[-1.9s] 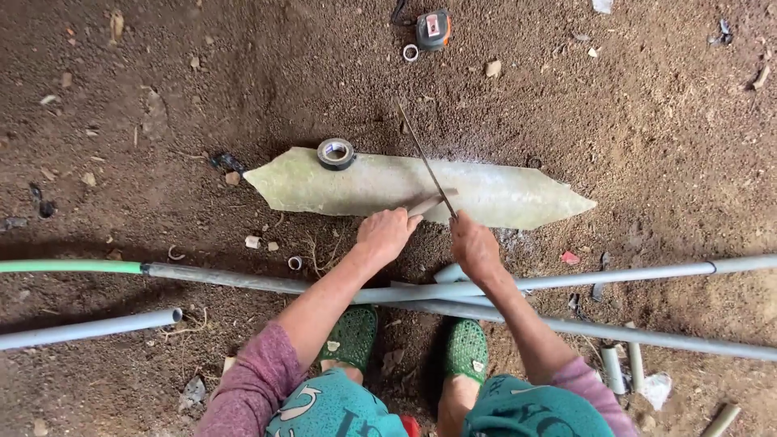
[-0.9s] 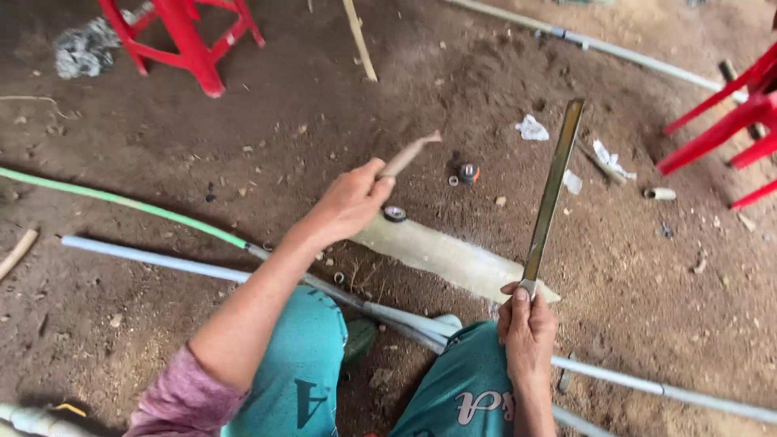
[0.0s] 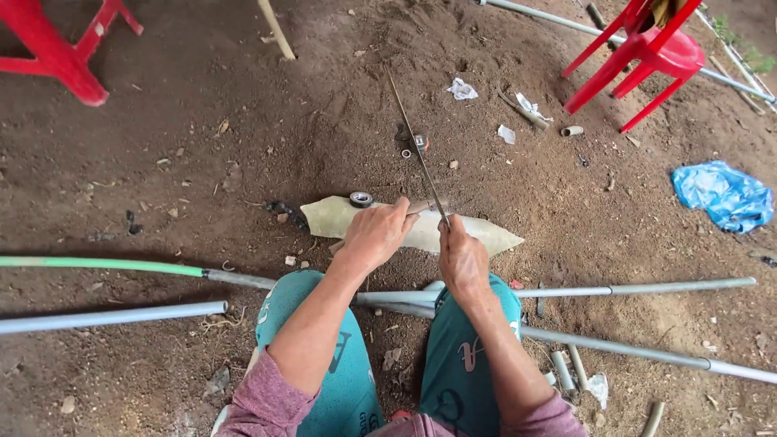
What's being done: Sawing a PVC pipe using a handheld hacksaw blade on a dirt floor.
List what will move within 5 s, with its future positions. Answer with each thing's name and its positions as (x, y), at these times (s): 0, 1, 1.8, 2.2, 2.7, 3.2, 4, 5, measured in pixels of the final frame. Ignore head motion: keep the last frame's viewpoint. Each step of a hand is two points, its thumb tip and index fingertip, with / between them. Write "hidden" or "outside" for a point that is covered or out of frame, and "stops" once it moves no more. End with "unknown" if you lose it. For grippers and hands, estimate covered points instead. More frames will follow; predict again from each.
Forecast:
hacksaw blade: (419, 152) (425, 142) (407, 151) (423, 145) (436, 197) (427, 146) (451, 163) (448, 160)
short beige PVC pipe: (413, 210) (428, 196) (408, 178) (419, 192) (416, 176) (406, 184) (440, 193) (437, 184)
left hand: (408, 213)/(400, 219) (418, 205)/(415, 205) (407, 183)/(407, 185) (412, 202)/(409, 201) (412, 173)/(406, 205) (402, 203)/(391, 199) (438, 200)/(430, 206) (433, 189)/(429, 197)
right hand: (441, 228)/(442, 231) (451, 213)/(450, 218) (448, 219)/(450, 225) (450, 215)/(451, 220) (447, 215)/(451, 223) (455, 228)/(455, 223) (477, 237)/(476, 244) (476, 226)/(475, 233)

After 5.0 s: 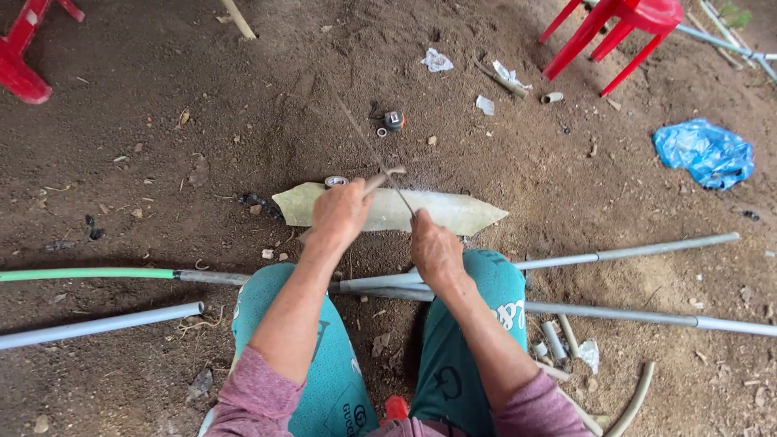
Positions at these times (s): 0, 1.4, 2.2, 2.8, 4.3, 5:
hacksaw blade: (378, 160) (354, 165) (380, 187) (351, 163) (379, 189) (363, 157)
short beige PVC pipe: (370, 186) (345, 184) (368, 198) (339, 174) (351, 180) (355, 191)
left hand: (367, 191)/(365, 199) (340, 199)/(338, 201) (361, 210)/(359, 212) (333, 193)/(333, 193) (343, 198)/(342, 199) (346, 203)/(347, 205)
right hand: (415, 219)/(416, 226) (402, 227)/(403, 234) (400, 217)/(403, 219) (399, 231)/(401, 228) (399, 224)/(403, 226) (396, 223)/(398, 228)

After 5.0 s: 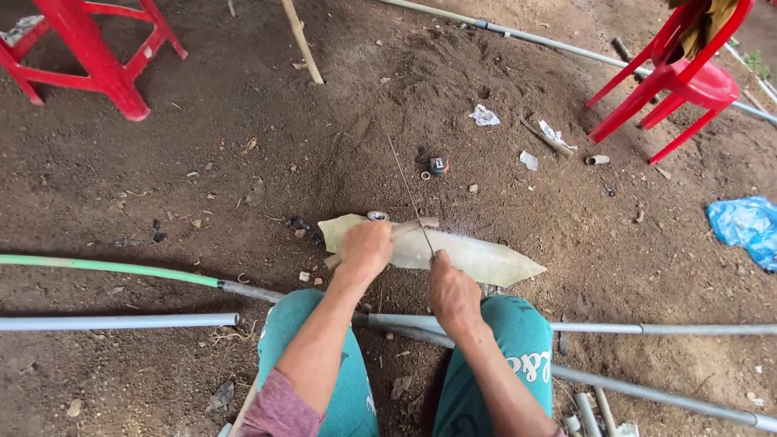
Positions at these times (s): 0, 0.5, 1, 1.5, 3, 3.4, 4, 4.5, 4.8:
hacksaw blade: (412, 198) (404, 208) (415, 193) (417, 235) (412, 209) (403, 215) (402, 209) (396, 220) (394, 217)
short beige PVC pipe: (399, 228) (388, 221) (408, 238) (391, 227) (399, 231) (387, 226) (394, 245) (379, 222) (372, 214)
left hand: (390, 238)/(390, 241) (378, 230)/(378, 233) (402, 248)/(398, 250) (382, 238)/(379, 242) (394, 238)/(392, 245) (384, 239)/(380, 243) (391, 257)/(387, 259) (379, 233)/(371, 240) (367, 226)/(361, 230)
right hand: (436, 262)/(436, 268) (439, 270)/(441, 273) (439, 259)/(439, 264) (438, 274)/(435, 275) (439, 272)/(440, 274) (441, 276)/(440, 278) (437, 274)/(436, 275) (428, 283)/(433, 285) (432, 283)/(431, 279)

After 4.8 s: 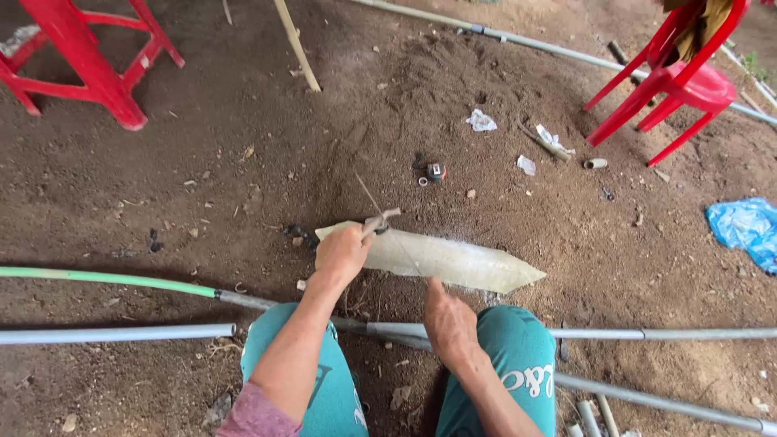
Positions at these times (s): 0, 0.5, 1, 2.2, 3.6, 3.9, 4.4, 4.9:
hacksaw blade: (392, 229) (385, 218) (389, 213) (388, 215) (381, 216) (381, 222) (390, 214) (383, 221)
short beige PVC pipe: (370, 227) (375, 231) (381, 240) (386, 248) (372, 237) (369, 235) (389, 248) (371, 236)
left hand: (366, 239)/(360, 243) (373, 239)/(365, 247) (375, 251)/(369, 252) (379, 261)/(375, 261) (368, 247)/(365, 254) (366, 247)/(360, 254) (380, 259)/(376, 263) (362, 248)/(360, 251)
right hand: (432, 295)/(431, 292) (423, 272)/(428, 284) (420, 274)/(427, 282) (421, 277)/(426, 282) (421, 280)/(419, 281) (422, 285)/(421, 284) (420, 278)/(422, 280) (417, 285)/(418, 289)

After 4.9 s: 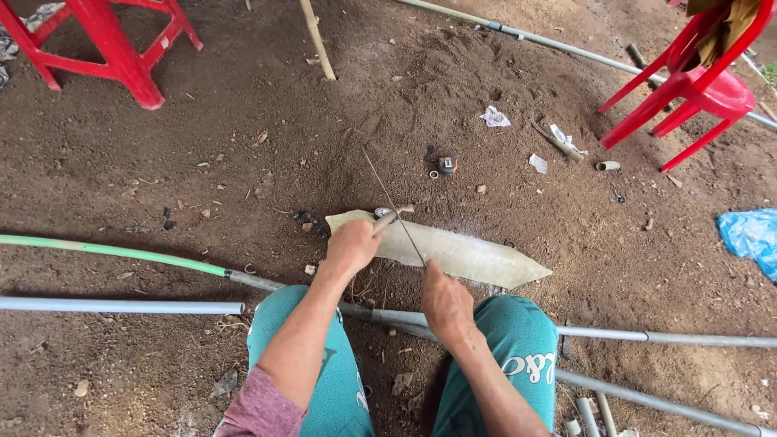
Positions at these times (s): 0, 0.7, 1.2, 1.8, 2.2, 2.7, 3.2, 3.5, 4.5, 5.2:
hacksaw blade: (396, 209) (395, 202) (396, 206) (395, 203) (397, 210) (396, 205) (417, 189) (404, 192) (401, 197) (397, 201)
short beige PVC pipe: (382, 223) (383, 225) (386, 227) (382, 224) (384, 226) (386, 221) (408, 228) (389, 212) (384, 213) (378, 212)
left hand: (373, 235)/(371, 237) (376, 237)/(374, 239) (382, 242)/(378, 243) (378, 240)/(370, 243) (379, 239)/(375, 242) (386, 237)/(379, 243) (407, 231)/(395, 233) (384, 223)/(376, 228) (380, 226)/(371, 231) (375, 225)/(369, 232)
right hand: (426, 273)/(427, 277) (426, 267)/(424, 273) (427, 267)/(430, 268) (423, 269)/(425, 272) (429, 273)/(429, 274) (433, 265)/(433, 265) (442, 250)/(442, 256) (441, 252)/(440, 259) (436, 258)/(436, 264) (433, 260)/(433, 265)

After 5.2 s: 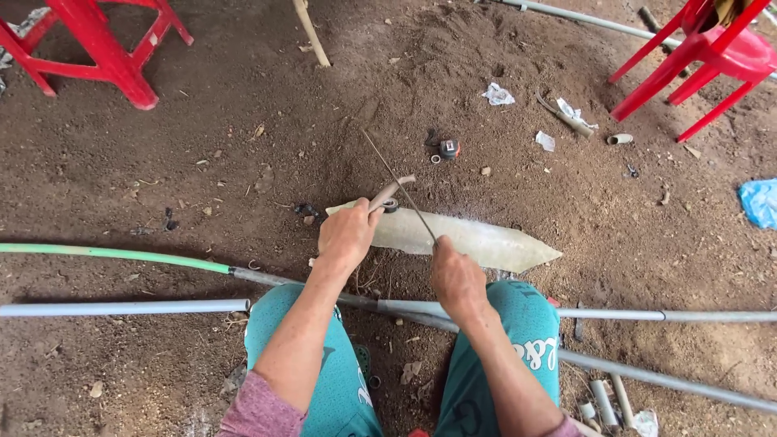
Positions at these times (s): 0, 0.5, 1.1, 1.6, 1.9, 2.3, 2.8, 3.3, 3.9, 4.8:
hacksaw blade: (399, 186) (421, 200) (412, 181) (409, 181) (413, 180) (408, 177) (405, 187) (406, 166) (397, 182) (404, 183)
short beige PVC pipe: (380, 198) (395, 209) (398, 207) (393, 206) (398, 206) (398, 207) (384, 200) (394, 209) (381, 203) (388, 211)
left hand: (378, 212)/(372, 219) (388, 219)/(381, 224) (396, 216)/(388, 223) (385, 213)/(379, 214) (391, 218)/(382, 227) (390, 220)/(382, 229) (380, 213)/(370, 221) (392, 220)/(381, 227) (375, 213)/(371, 226) (380, 222)/(374, 231)

